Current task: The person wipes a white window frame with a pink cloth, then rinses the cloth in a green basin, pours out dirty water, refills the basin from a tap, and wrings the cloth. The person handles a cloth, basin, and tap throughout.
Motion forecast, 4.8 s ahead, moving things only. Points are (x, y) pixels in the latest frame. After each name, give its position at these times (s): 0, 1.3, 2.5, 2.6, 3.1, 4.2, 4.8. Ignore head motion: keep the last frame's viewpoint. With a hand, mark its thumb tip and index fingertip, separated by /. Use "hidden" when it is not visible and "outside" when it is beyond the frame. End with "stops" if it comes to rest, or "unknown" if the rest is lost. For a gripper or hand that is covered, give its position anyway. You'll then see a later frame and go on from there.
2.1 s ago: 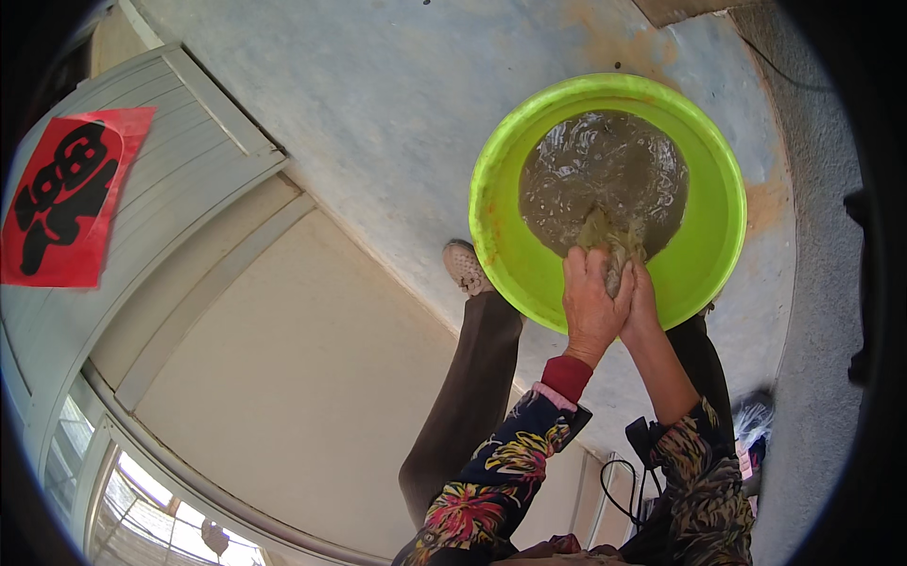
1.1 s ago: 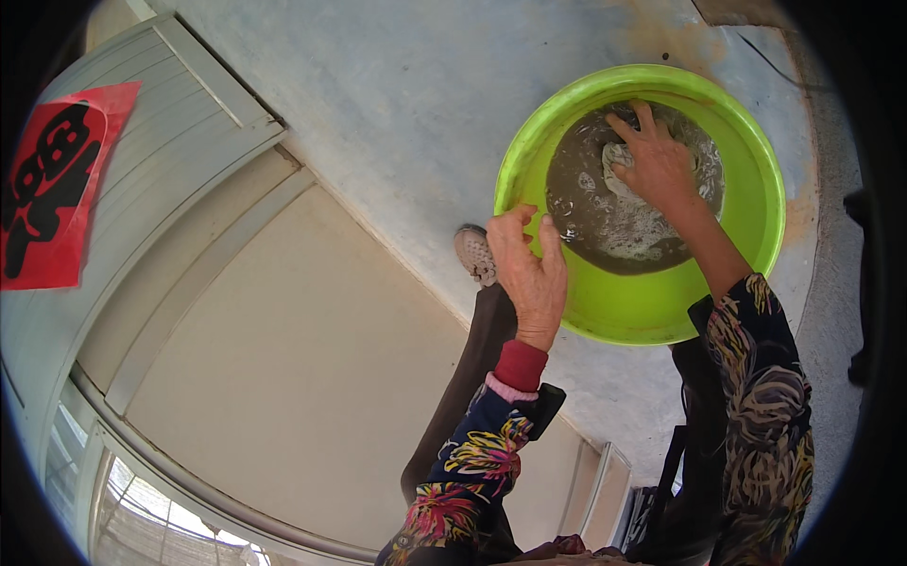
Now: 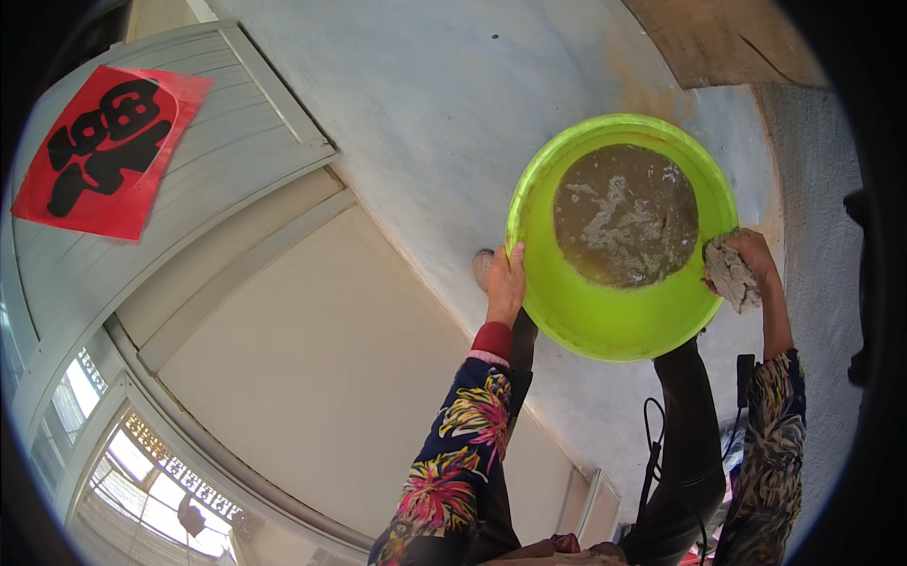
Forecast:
green plastic basin: (624, 236) hidden hidden (100, 32) (97, 117) (107, 213) (114, 244)
dirty grayish cloth: (730, 273) hidden hidden hidden (84, 91) (93, 197) (100, 236)
left hand: (519, 244)/(516, 253) (84, 72)/(110, 73) (89, 55)/(103, 51) (89, 78)/(103, 73) (92, 157)/(103, 152) (109, 236)/(116, 232) (118, 259)/(123, 255)

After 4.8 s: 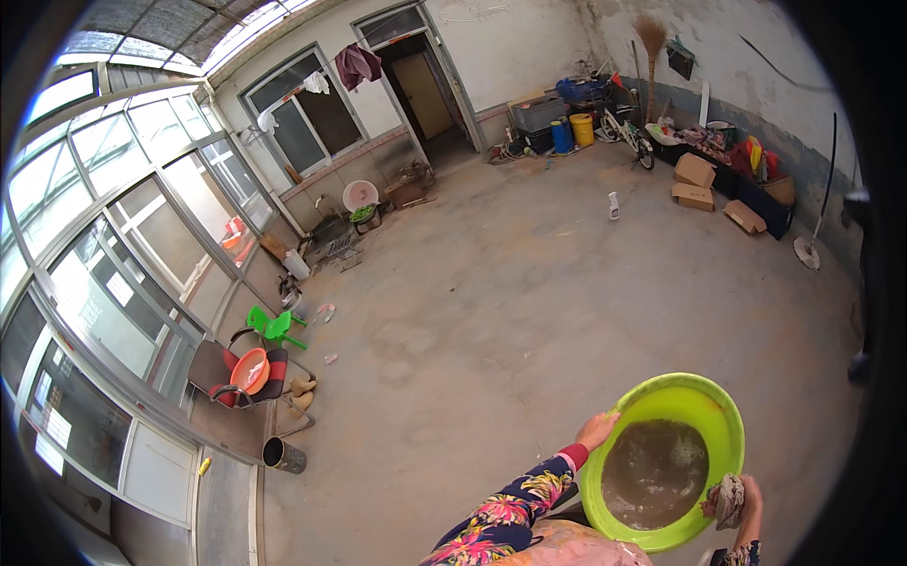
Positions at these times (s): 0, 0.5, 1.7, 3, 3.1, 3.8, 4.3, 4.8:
green plastic basin: (662, 461) (767, 392) hidden hidden hidden hidden hidden hidden
dirty grayish cloth: (727, 501) (813, 415) hidden hidden hidden hidden hidden hidden
left hand: (616, 414)/(608, 423) (731, 356)/(718, 367) unknown
right hand: (735, 479)/(723, 490) (824, 393)/(810, 405) unknown

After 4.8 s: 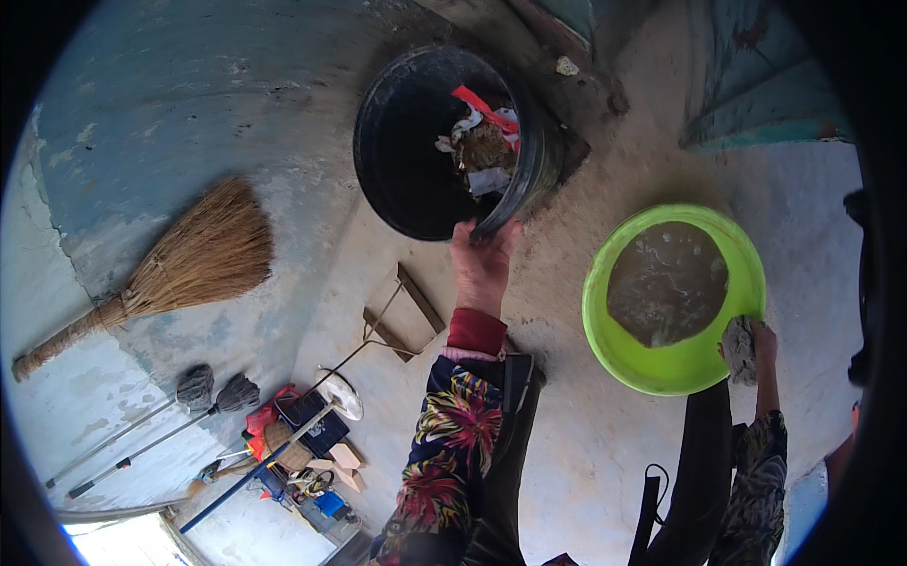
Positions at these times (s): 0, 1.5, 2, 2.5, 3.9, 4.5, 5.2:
green plastic basin: (675, 299) (657, 298) (597, 237) (612, 237) (566, 346) (507, 448) outside
dirty grayish cloth: (740, 350) (720, 392) (715, 236) (671, 136) (817, 397) (512, 517) outside
dark steel wool scrubber: hidden (701, 370) (651, 225) (583, 142) (743, 334) (430, 479) outside
black trash bucket: (451, 144) (398, 290) (398, 290) (398, 290) (398, 290) (398, 290) hidden
left hand: (463, 220)/(485, 217) (580, 329)/(572, 328) (535, 287)/(532, 289) (567, 290)/(570, 295) (502, 397)/(494, 371) (472, 495)/(459, 484) outside
right hand: (754, 321)/(756, 327) (729, 355)/(709, 362) (725, 209)/(697, 217) (699, 136)/(673, 149) (811, 311)/(767, 308) (456, 512)/(465, 469) outside

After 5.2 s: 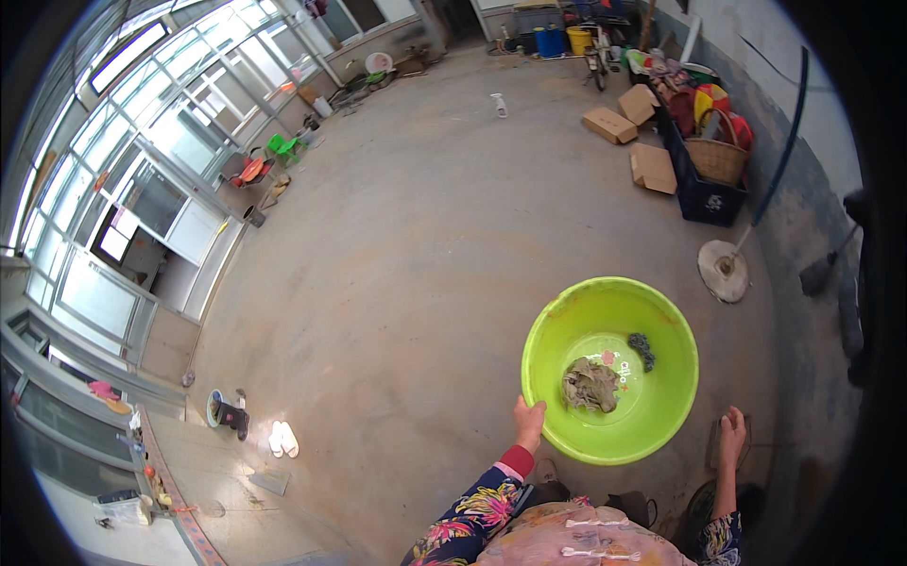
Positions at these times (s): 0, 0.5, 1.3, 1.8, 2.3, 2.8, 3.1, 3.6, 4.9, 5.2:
green plastic basin: (609, 369) (406, 289) (362, 204) (337, 164) (328, 140) (325, 121) (325, 115) (328, 94) (338, 79) (343, 80)
dirty grayish cloth: (591, 385) (414, 304) (374, 208) (345, 164) (332, 140) (325, 121) (325, 116) (327, 94) (336, 79) (341, 80)
dark steel wool scrubber: (641, 351) (413, 265) (364, 193) (337, 157) (330, 136) (326, 118) (327, 113) (330, 92) (339, 77) (344, 78)
left hand: (543, 404)/(537, 398) (391, 335)/(381, 336) (365, 222)/(364, 230) (342, 171)/(341, 176) (327, 145)/(326, 149) (324, 123)/(323, 127) (323, 117)/(322, 121) (324, 98)/(322, 100) (333, 81)/(332, 83) (337, 83)/(336, 85)
right hand: (726, 419)/(731, 408) (650, 250)/(649, 258) (536, 131)/(541, 139) (408, 93)/(410, 97) (429, 87)/(431, 91) (383, 75)/(385, 78) (362, 74)/(364, 76) (392, 68)/(393, 70) (354, 62)/(355, 63) (363, 65)/(365, 63)

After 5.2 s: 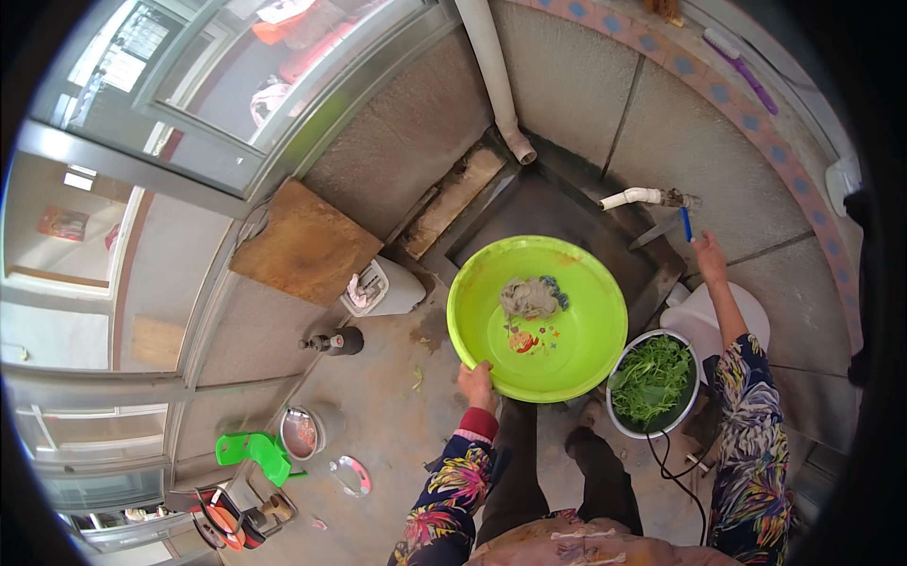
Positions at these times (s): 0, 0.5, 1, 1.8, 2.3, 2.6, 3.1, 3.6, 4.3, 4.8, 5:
green plastic basin: (537, 318) (531, 214) (524, 213) (518, 216) (510, 223) (486, 250) (418, 331) (356, 379) (400, 337) (486, 252) (491, 236)
dirty grayish cloth: (529, 297) (525, 196) (519, 194) (509, 200) (500, 206) (476, 230) (407, 323) (337, 374) (373, 321) (476, 216) (488, 206)
dark steel wool scrubber: (556, 291) (547, 194) (542, 193) (535, 198) (524, 202) (505, 226) (434, 305) (349, 346) (400, 294) (516, 203) (521, 200)
blue tap lever: (686, 224) (654, 170) (667, 169) (654, 167) (654, 183) (649, 173) stops
left hand: (487, 365)/(480, 359) (485, 244)/(479, 239) (476, 240)/(471, 235) (476, 246)/(469, 243) (464, 255)/(460, 257) (436, 292)/(430, 292) (385, 394)/(383, 389) (364, 447)/(362, 443) (377, 424)/(370, 418) (435, 332)/(438, 328) (435, 300)/(437, 298)
right hand: (693, 237)/(706, 227) (650, 171)/(659, 189) (667, 176)/(673, 182) (657, 182)/(666, 195) (653, 193)/(658, 206) (647, 187)/(654, 196) (645, 218)/(664, 201) (500, 238)/(521, 241) (500, 298)/(487, 304) (588, 281)/(583, 281) (607, 234)/(605, 242)

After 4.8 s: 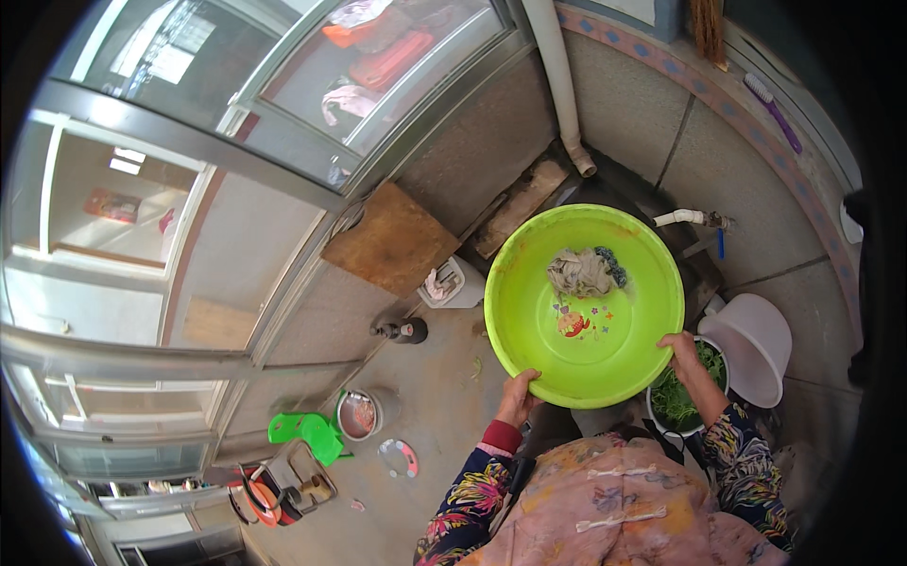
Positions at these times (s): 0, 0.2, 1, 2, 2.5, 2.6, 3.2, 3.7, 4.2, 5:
green plastic basin: (584, 306) (587, 288) (603, 251) (609, 251) (612, 254) (611, 255) (604, 262) stops
dirty grayish cloth: (578, 273) (586, 260) (603, 229) (608, 233) (614, 237) (614, 238) (609, 245) (607, 254) stops
dark steel wool scrubber: (612, 266) (614, 258) (624, 233) (630, 234) hidden hidden hidden hidden hidden hidden
left hand: (537, 369)/(538, 364) (537, 340)/(538, 337) (566, 279)/(563, 281) (576, 277)/(573, 280) (577, 281)/(574, 281) (577, 283)/(574, 283) (571, 286)/(567, 286) (567, 295)/(562, 293) (570, 294)/(565, 292) (576, 289)/(570, 288)
right hand: (660, 337)/(656, 334) (680, 297)/(677, 299) (729, 248)/(734, 254) (731, 247)/(735, 247) (732, 246)/(736, 247) (732, 245)/(736, 246) (736, 242)/(738, 242) stops

